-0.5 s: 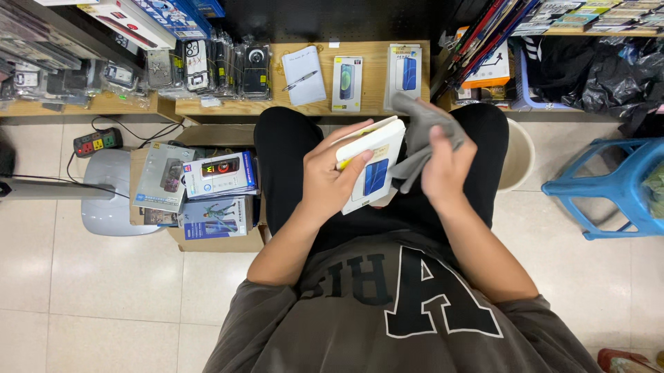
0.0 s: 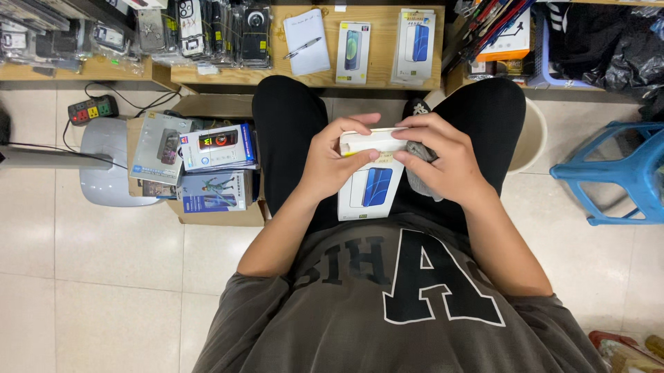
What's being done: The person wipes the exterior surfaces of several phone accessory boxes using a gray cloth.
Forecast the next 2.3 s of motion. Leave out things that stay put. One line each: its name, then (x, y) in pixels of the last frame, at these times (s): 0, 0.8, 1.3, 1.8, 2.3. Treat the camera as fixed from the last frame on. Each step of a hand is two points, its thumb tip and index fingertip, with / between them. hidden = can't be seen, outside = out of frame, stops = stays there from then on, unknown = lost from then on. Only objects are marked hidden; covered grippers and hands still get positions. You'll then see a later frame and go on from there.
stack of white screen protector boxes: (370, 176) (374, 194) (379, 177) (332, 129) (334, 112)
gray cloth: (422, 174) (429, 203) (424, 187) (426, 152) (433, 127)
left hand: (383, 158)/(376, 138) (366, 179)/(375, 163) (389, 197)/(356, 151) (303, 134)/(334, 76) (296, 98)/(329, 85)
right hand: (398, 154)/(394, 138) (397, 178)/(392, 172) (402, 156)/(402, 152) (465, 110)/(432, 109) (487, 129)/(464, 99)

